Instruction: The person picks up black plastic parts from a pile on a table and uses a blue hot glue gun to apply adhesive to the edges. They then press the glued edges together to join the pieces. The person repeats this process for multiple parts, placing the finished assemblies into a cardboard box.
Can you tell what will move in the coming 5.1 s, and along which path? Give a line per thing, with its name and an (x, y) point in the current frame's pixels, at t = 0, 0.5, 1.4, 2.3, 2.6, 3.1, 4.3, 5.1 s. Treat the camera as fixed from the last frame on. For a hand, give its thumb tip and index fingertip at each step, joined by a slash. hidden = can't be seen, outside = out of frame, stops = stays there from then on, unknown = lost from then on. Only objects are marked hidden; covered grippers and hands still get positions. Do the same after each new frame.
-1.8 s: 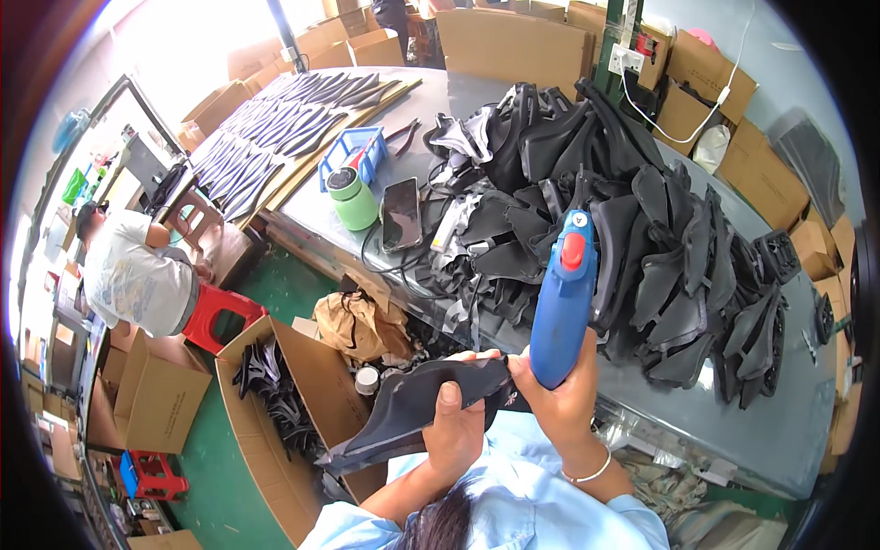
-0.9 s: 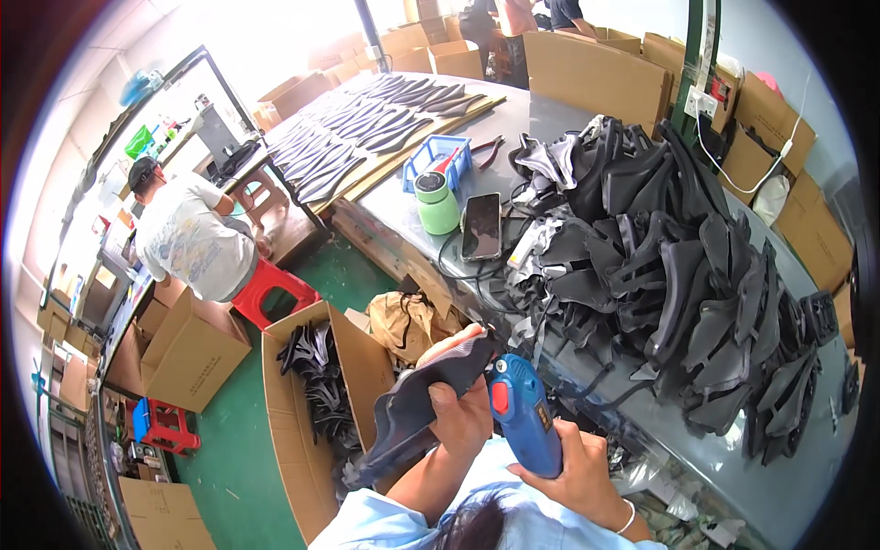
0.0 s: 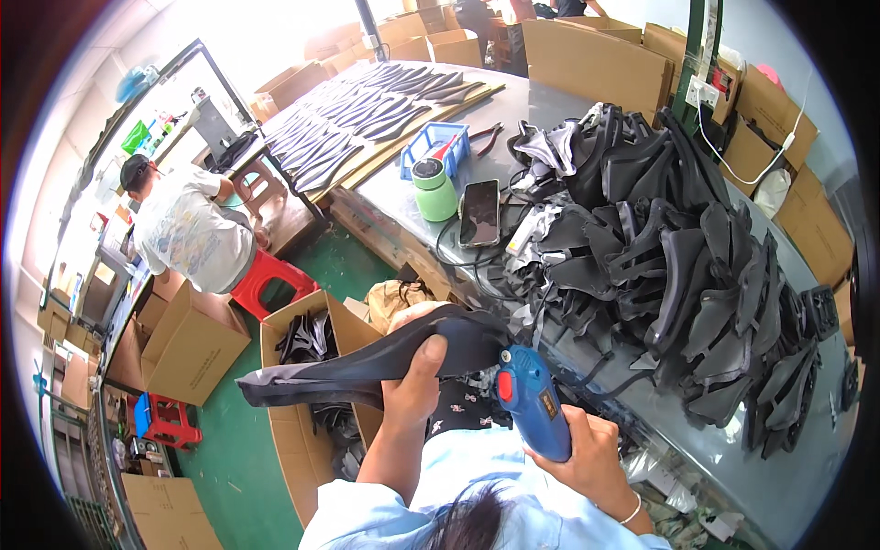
blue hot glue gun with red button: (533, 403) (525, 404) (515, 418) (505, 416) (523, 405) (520, 411) (500, 429) (511, 410)
black forked saddle-shaped part: (385, 357) (380, 365) (434, 343) (424, 357) (407, 381) (396, 394) (383, 361) (427, 369)
left hand: (437, 344)/(435, 306) (461, 347)/(461, 315) (506, 386)/(508, 346) (436, 327)/(443, 295) (444, 343)/(440, 313) (464, 362)/(470, 339) (477, 399)/(503, 377) (434, 350)/(417, 315)
right hand: (528, 450)/(557, 411) (515, 459)/(548, 414) (510, 475)/(537, 432) (505, 467)/(527, 421) (519, 457)/(548, 415) (521, 463)/(547, 419) (518, 469)/(531, 437) (507, 461)/(536, 421)

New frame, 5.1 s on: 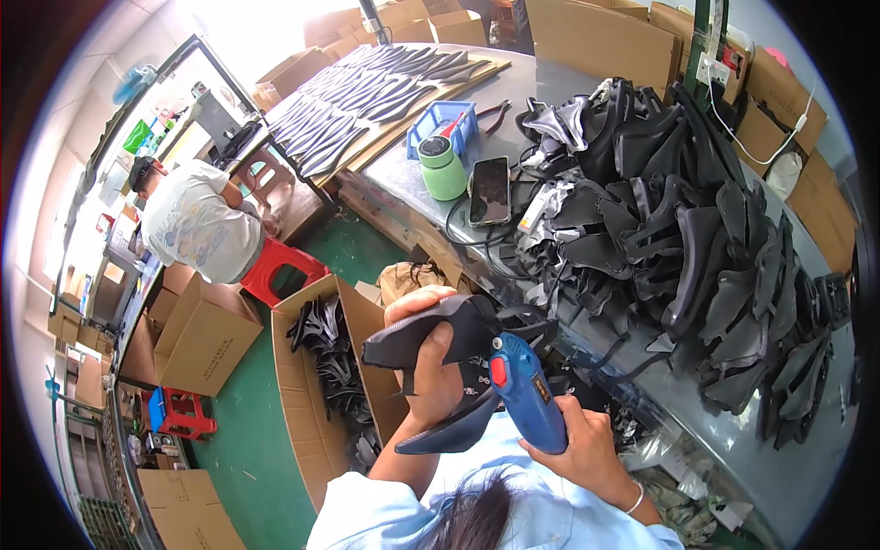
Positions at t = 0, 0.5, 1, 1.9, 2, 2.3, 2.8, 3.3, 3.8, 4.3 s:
blue hot glue gun with red button: (527, 393) (527, 387) (525, 395) (634, 304) (632, 302) (569, 349) (546, 377) (543, 388) (522, 392) (540, 384)
black forked saddle-shaped part: (440, 351) (443, 356) (446, 355) (499, 381) (519, 357) (449, 323) (428, 329) (406, 310) (385, 318) hidden
left hand: (448, 331)/(429, 294) (466, 342)/(456, 304) (479, 355)/(494, 314) (520, 399)/(547, 377) (531, 383)/(556, 347) (454, 339)/(473, 311) (439, 352)/(450, 316) (422, 325)/(441, 299) (414, 339)/(414, 326) (349, 418)/(357, 414)
right hand: (522, 446)/(552, 405) (529, 437)/(553, 398) (535, 443)/(554, 404) (584, 364)/(610, 339) (580, 352)/(612, 332) (545, 404)/(583, 368) (532, 427)/(564, 390) (547, 435)/(569, 393) (535, 434)/(550, 395) (543, 428)/(563, 395)

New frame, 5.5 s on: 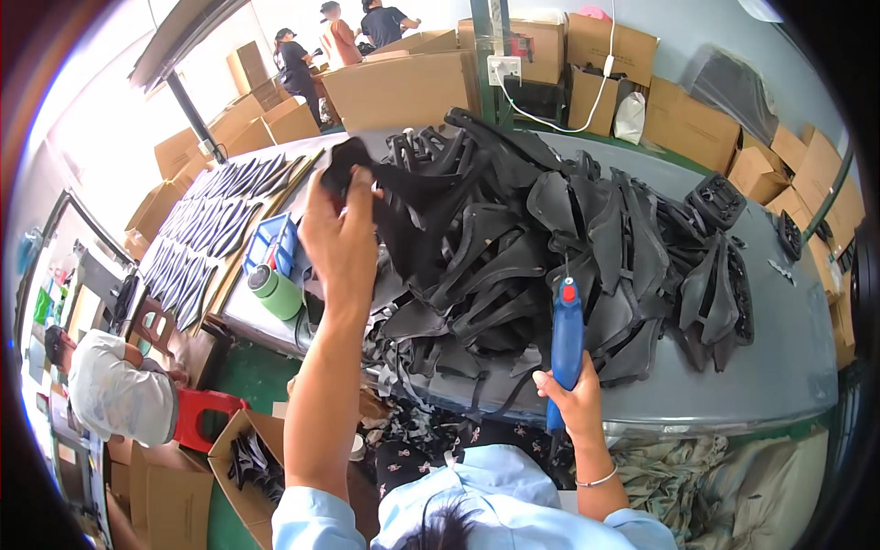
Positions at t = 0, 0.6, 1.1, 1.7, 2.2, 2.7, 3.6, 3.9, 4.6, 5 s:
blue hot glue gun with red button: (567, 337) (548, 273) (558, 277) (563, 277) (543, 304) (471, 346) (417, 455) (412, 459) (438, 357) (438, 361)
black forked saddle-shaped part: (399, 206) (468, 296) (486, 319) (328, 267) (402, 315) (416, 422) (340, 408) (340, 410) (404, 454) (350, 456)
left hand: (361, 173)/(358, 171) (483, 345)/(473, 325) (506, 379)/(517, 356) (274, 280)/(284, 267) (312, 379)/(330, 368) (375, 419)/(363, 387) (329, 470)/(321, 421) (342, 479)/(327, 425) (365, 477)/(361, 448) (348, 445)/(379, 415)
right hand: (537, 373)/(557, 359) (489, 314)/(544, 290) (512, 310)/(547, 301) (529, 313)/(547, 301) (498, 355)/(526, 329) (466, 414)/(475, 367) (430, 498)/(440, 457) (425, 503)/(435, 462) (429, 426)/(448, 384) (415, 442)/(440, 398)

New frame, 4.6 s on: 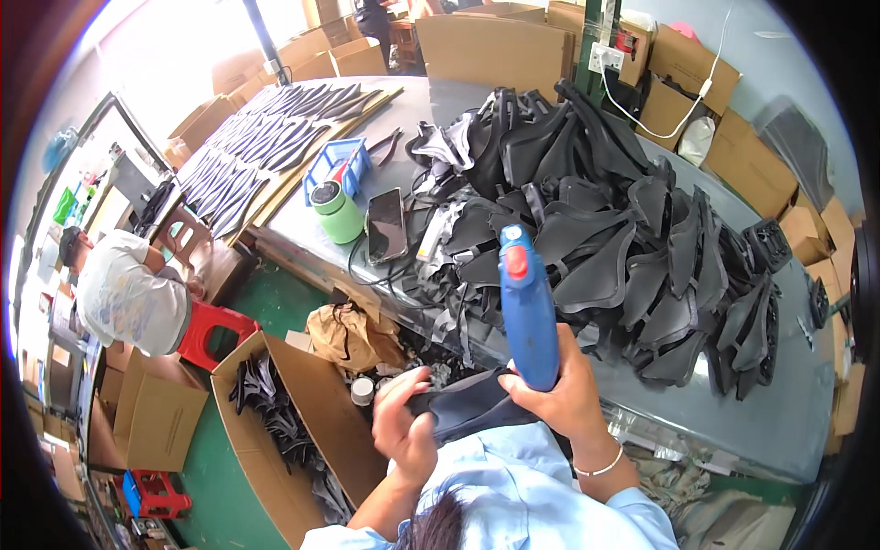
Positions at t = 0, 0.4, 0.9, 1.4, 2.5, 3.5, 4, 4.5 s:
blue hot glue gun with red button: (527, 309) (528, 313) (477, 407) (473, 409) (468, 415) (458, 428) (498, 381) (470, 411)
black forked saddle-shaped part: (467, 404) (409, 398) (319, 396) (315, 399) (289, 364) (380, 383) (402, 387) (348, 409)
left hand: (422, 424)/(422, 391) (411, 385)/(448, 359) (329, 380)/(367, 341) (368, 372)/(382, 342) (399, 385)/(400, 360) (458, 405)/(454, 381) (462, 441)/(461, 416) (378, 361)/(371, 338)
right hand: (502, 379)/(528, 339) (486, 393)/(517, 352) (485, 454)/(504, 409) (490, 451)/(500, 411) (480, 462)/(497, 420) (459, 491)/(476, 439) (471, 446)/(495, 400) (471, 469)/(490, 419)

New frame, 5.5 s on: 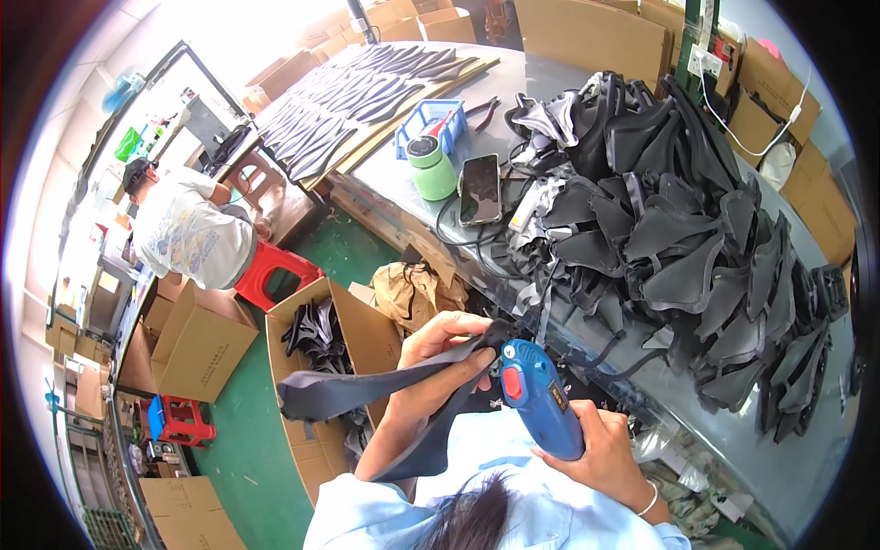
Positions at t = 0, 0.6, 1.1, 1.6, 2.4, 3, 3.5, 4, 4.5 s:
blue hot glue gun with red button: (540, 399) (537, 413) (521, 417) (528, 396) (520, 392) (511, 404) (563, 335) (599, 321) (618, 316)
black forked saddle-shaped part: (406, 392) (362, 335) (377, 349) (416, 339) (427, 365) (450, 358) (490, 419) (531, 412) (489, 379)
left hand: (487, 355)/(486, 325) (470, 374)/(482, 354) (487, 378)/(507, 354) (426, 318)/(416, 281) (455, 350)/(445, 313) (479, 368)/(491, 339) (541, 431)/(542, 383) (530, 370)/(532, 378) (530, 396)/(533, 347)
right hand: (534, 457)/(564, 411) (552, 450)/(564, 420) (538, 454)/(551, 425) (528, 447)/(554, 407) (525, 441)/(548, 401) (521, 446)/(542, 410) (538, 408)/(572, 364) (560, 392)/(586, 351) (570, 368)/(599, 338)

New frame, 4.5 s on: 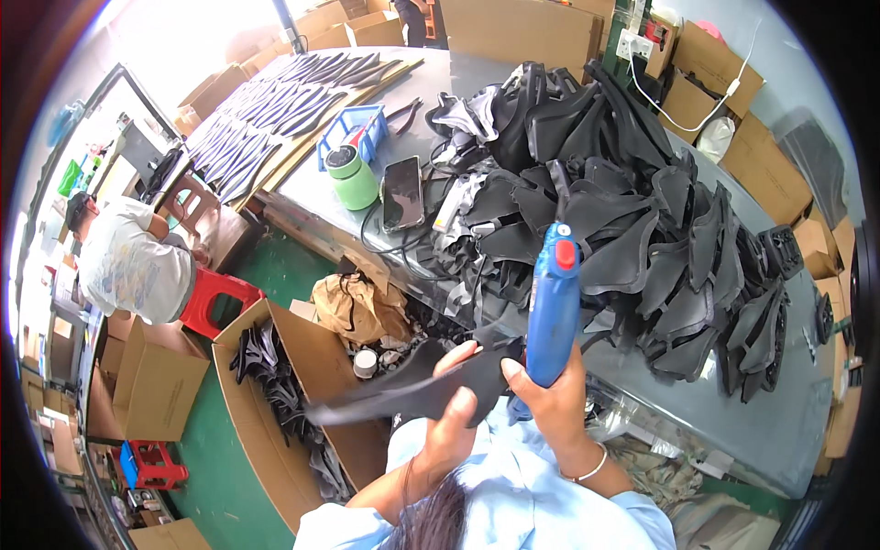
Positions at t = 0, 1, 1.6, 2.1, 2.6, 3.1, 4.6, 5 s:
blue hot glue gun with red button: (553, 307) (499, 343) (487, 372) (468, 389) (490, 386) (477, 398) (556, 372) (588, 353)
black forked saddle-shaped part: (426, 385) (427, 357) (338, 350) (342, 373) (326, 351) (317, 331) hidden hidden
black forked saddle-shaped part: (608, 245) (608, 245) (608, 245) (608, 245) (608, 245) (608, 245) (608, 245) (598, 154)
left hand: (470, 399)/(468, 347) (449, 378)/(466, 374) (354, 371)/(358, 328) (367, 391)/(357, 351) (348, 369)/(353, 332) (378, 370)/(384, 336) (585, 213)/(561, 181) (523, 146)/(520, 145)
right hand: (507, 365)/(536, 331) (497, 402)/(511, 366) (476, 431)/(508, 386) (464, 442)/(493, 398) (500, 434)/(518, 391) (498, 440)/(507, 402) (536, 416)/(565, 388) (559, 396)/(586, 375)

